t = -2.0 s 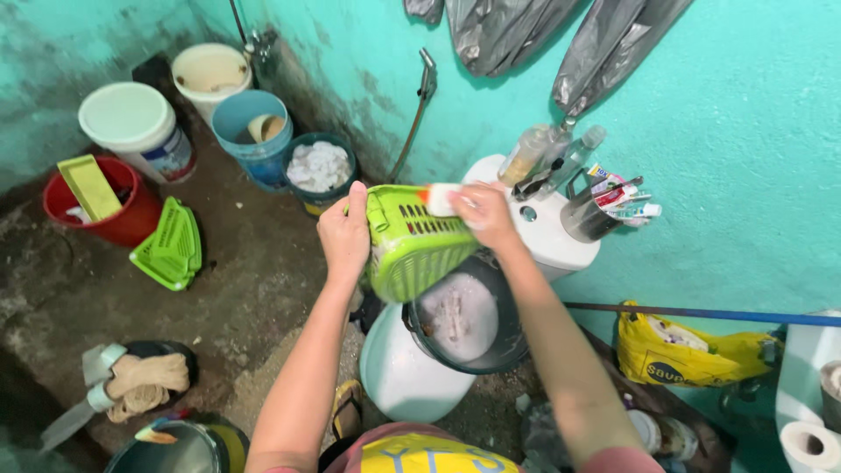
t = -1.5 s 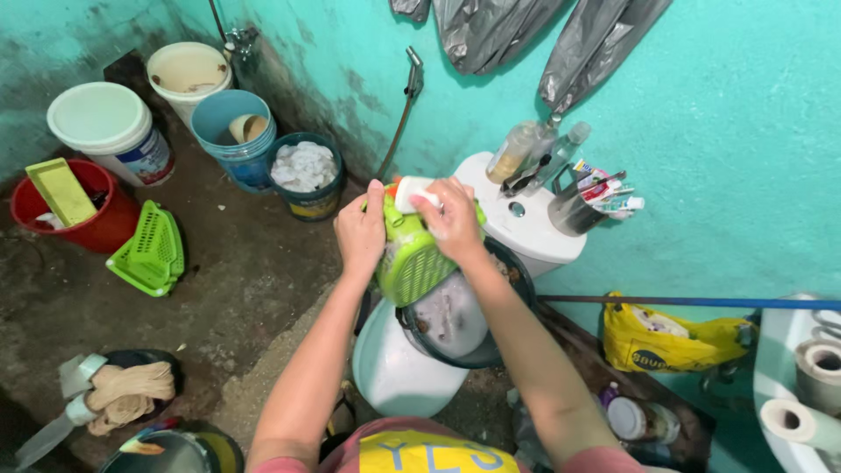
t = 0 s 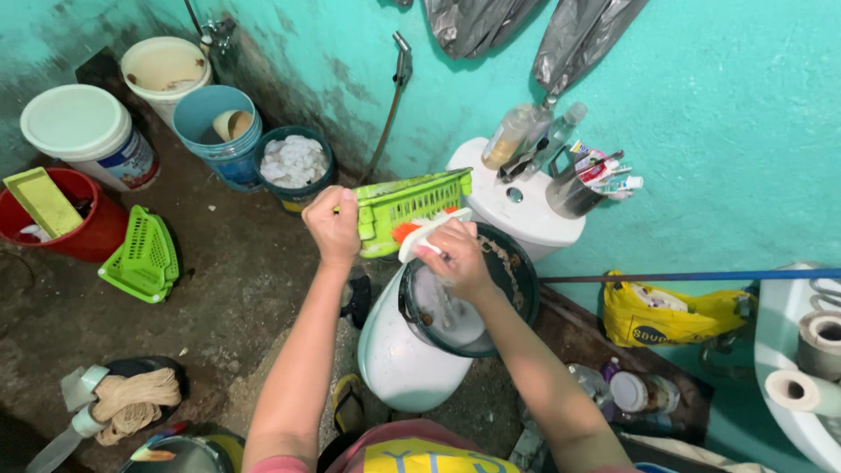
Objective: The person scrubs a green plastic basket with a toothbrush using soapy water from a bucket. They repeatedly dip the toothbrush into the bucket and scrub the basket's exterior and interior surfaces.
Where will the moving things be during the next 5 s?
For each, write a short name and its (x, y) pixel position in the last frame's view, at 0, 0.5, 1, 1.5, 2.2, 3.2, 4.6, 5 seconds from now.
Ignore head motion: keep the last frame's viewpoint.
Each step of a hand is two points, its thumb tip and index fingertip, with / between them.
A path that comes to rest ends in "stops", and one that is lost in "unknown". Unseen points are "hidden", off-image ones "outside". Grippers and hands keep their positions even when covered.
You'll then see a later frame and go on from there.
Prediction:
green triangular plastic basket: (405, 210) (397, 212) (399, 210) (387, 208) (382, 214) (371, 223) (364, 242) (326, 290)
white scrub brush with orange bristles: (428, 231) (442, 221) (406, 244) (430, 227) (379, 239) (416, 244) (469, 298) (466, 293)
left hand: (352, 190)/(347, 206) (347, 189)/(348, 200) (346, 187)/(351, 195) (334, 188)/(339, 202) (318, 184)/(329, 207) (297, 192)/(312, 212) (294, 222)/(298, 246) (239, 300)/(237, 306)
right hand: (429, 245)/(434, 244) (428, 241)/(426, 236) (414, 255)/(412, 245) (407, 246)/(411, 245) (384, 223)/(393, 237) (448, 227)/(447, 230) (453, 282)/(459, 293) (459, 299)/(465, 309)

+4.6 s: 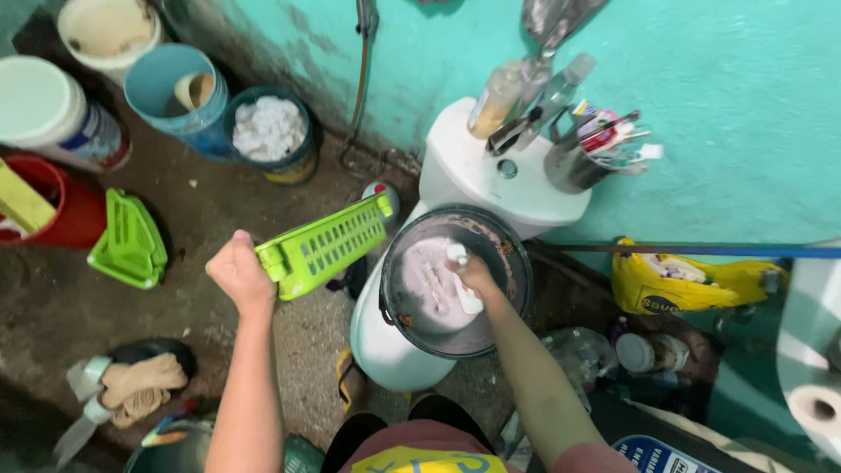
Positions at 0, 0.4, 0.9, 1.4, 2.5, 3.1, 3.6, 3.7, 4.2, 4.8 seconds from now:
green triangular plastic basket: (328, 246) (301, 290) (302, 284) (329, 247) (320, 259) (353, 270) (344, 279) (337, 286) (337, 236) (357, 251)
white scrub brush with orange bristles: (463, 279) (462, 268) (437, 284) (392, 186) (424, 173) (364, 209) (368, 220) (361, 239) (405, 164) (387, 190)
left hand: (240, 234)/(251, 260) (202, 316)/(203, 321) (180, 301)/(212, 307) (254, 213)/(268, 239) (180, 245)/(222, 268) (268, 217)/(294, 248) (285, 207)/(304, 227) (292, 203)/(310, 226) (329, 222)/(319, 201) (336, 233)/(333, 220)
right hand: (445, 262)/(453, 273) (455, 275)/(462, 285) (428, 279)/(429, 290) (390, 199)/(385, 188) (434, 178)/(438, 185) (369, 215)/(379, 213) (361, 260)/(373, 249) (364, 271)/(375, 259) (407, 162)/(414, 176) (373, 175)/(389, 193)

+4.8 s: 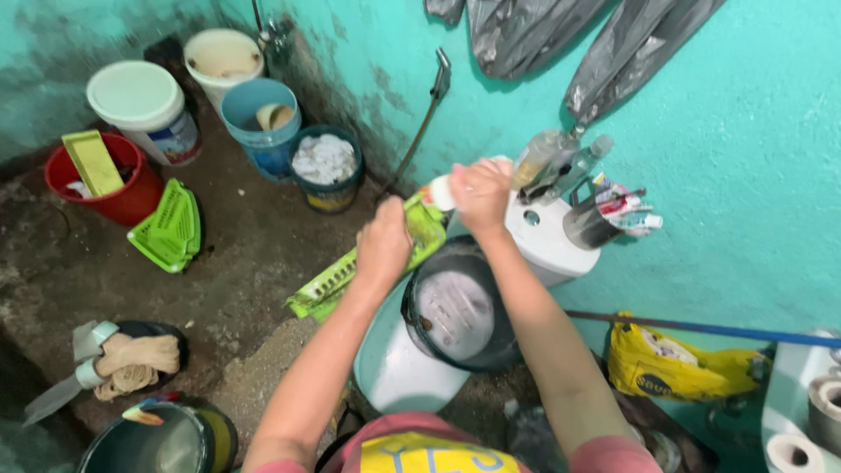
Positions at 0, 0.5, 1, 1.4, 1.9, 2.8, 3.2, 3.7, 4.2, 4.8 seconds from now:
green triangular plastic basket: (410, 236) (417, 240) (423, 229) (395, 245) (358, 208) (358, 221) (321, 214) (378, 187) (355, 158) (379, 174)
white scrub brush with orange bristles: (453, 188) (431, 200) (451, 181) (437, 203) (461, 259) (425, 333) (407, 226) (384, 191) (403, 204) (414, 204)
left hand: (398, 217)/(399, 207) (400, 218)/(399, 215) (403, 203)/(401, 205) (381, 184)/(402, 192) (322, 195)/(338, 195) (312, 268)/(328, 262) (314, 253)/(328, 245) (353, 229)/(366, 220) (337, 215)/(351, 211) (350, 226)/(355, 212)
right hand: (447, 174)/(454, 191) (445, 176)/(452, 195) (461, 166)/(459, 190) (430, 216)/(439, 206) (452, 247)/(459, 241) (417, 336)/(418, 333) (416, 221)/(417, 221) (398, 180)/(405, 189) (398, 204)/(406, 214) (398, 215)/(409, 229)

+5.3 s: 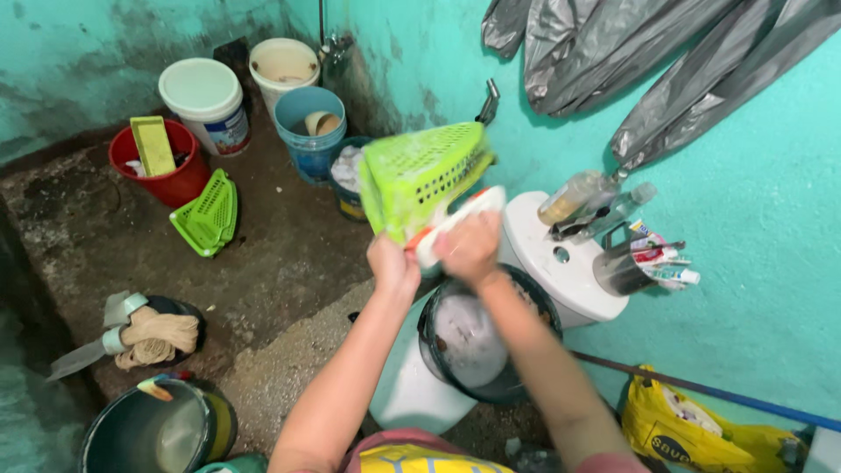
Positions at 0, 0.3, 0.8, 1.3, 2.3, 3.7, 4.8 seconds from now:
green triangular plastic basket: (418, 176) (412, 156) (413, 163) (427, 184) (424, 203) (441, 219) (425, 212)
white scrub brush with orange bristles: (453, 225) (462, 212) (449, 227) (505, 216) (504, 203) (457, 231) (493, 250)
left hand: (393, 223)/(399, 214) (385, 217)/(397, 205) (378, 223)/(393, 213) (365, 227)/(381, 221) (365, 259)/(375, 253) (388, 264)/(404, 260) (353, 247)/(362, 242)
right hand: (443, 228)/(451, 242) (446, 216)/(453, 223) (453, 212)/(460, 224) (490, 213)/(492, 220) (488, 201)/(490, 213) (458, 215)/(464, 227) (527, 224)/(511, 230)

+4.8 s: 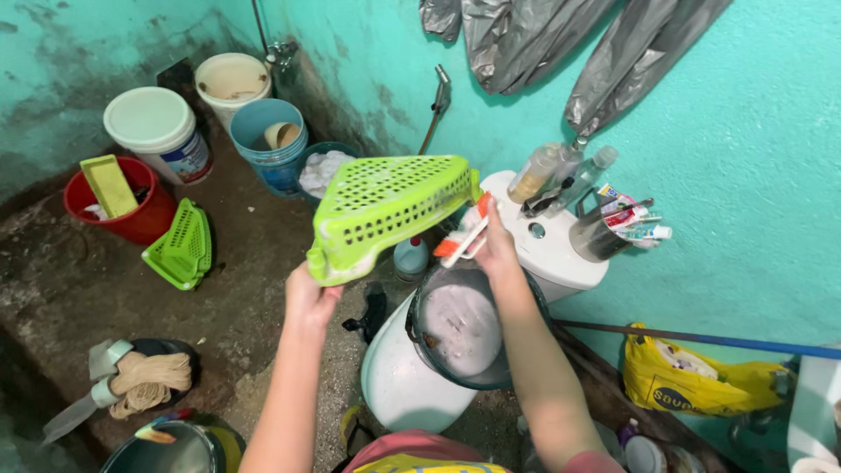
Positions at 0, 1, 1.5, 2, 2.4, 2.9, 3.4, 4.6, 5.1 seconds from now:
green triangular plastic basket: (389, 210) (413, 226) (401, 254) (370, 244) (351, 243) (393, 256) (404, 253) (389, 235) (391, 235)
white scrub brush with orange bristles: (467, 234) (468, 265) (464, 345) (439, 365) (449, 296) (447, 200) (462, 213) (449, 224) (470, 202)
left hand: (322, 258)/(330, 252) (324, 239)/(352, 248) (362, 276)/(351, 285) (310, 282)/(326, 289) (325, 292)/(334, 291) (371, 293)/(386, 292) (368, 286)/(372, 275) (358, 280)/(368, 278) (365, 285)/(369, 276)
right hand: (495, 202)/(480, 211) (516, 203)/(476, 199) (438, 313)/(438, 321) (422, 375)/(427, 377) (452, 290)/(455, 297) (434, 208)/(443, 213) (455, 215)/(461, 223) (437, 232)/(444, 235) (492, 174)/(472, 187)

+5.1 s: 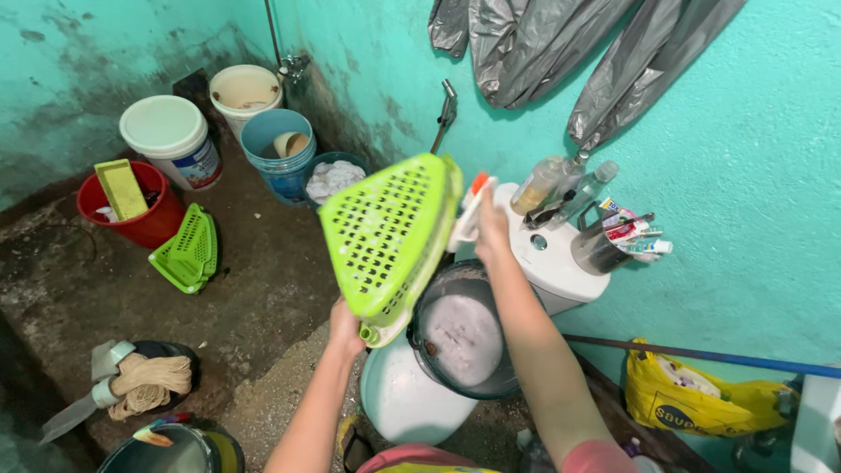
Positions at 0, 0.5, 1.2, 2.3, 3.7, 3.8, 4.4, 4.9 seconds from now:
green triangular plastic basket: (392, 240) (405, 216) (355, 274) (323, 315) (397, 257) (398, 258) (411, 243) (407, 252)
white scrub brush with orange bristles: (470, 210) (466, 247) (461, 289) (447, 320) (432, 257) (436, 257) (447, 253) (441, 263)
left hand: (364, 290)/(368, 281) (324, 265)/(343, 263) (334, 222)/(330, 241) (292, 281)/(297, 292) (362, 212)/(385, 232) (362, 212)/(385, 232) (387, 207)/(403, 228) (379, 212)/(403, 233)
right hand: (493, 183)/(473, 195) (472, 202)/(459, 198) (465, 277)/(457, 284) (446, 312)/(446, 325) (433, 250)/(436, 257) (438, 248)/(441, 259) (436, 258)/(447, 270) (434, 250)/(442, 264)

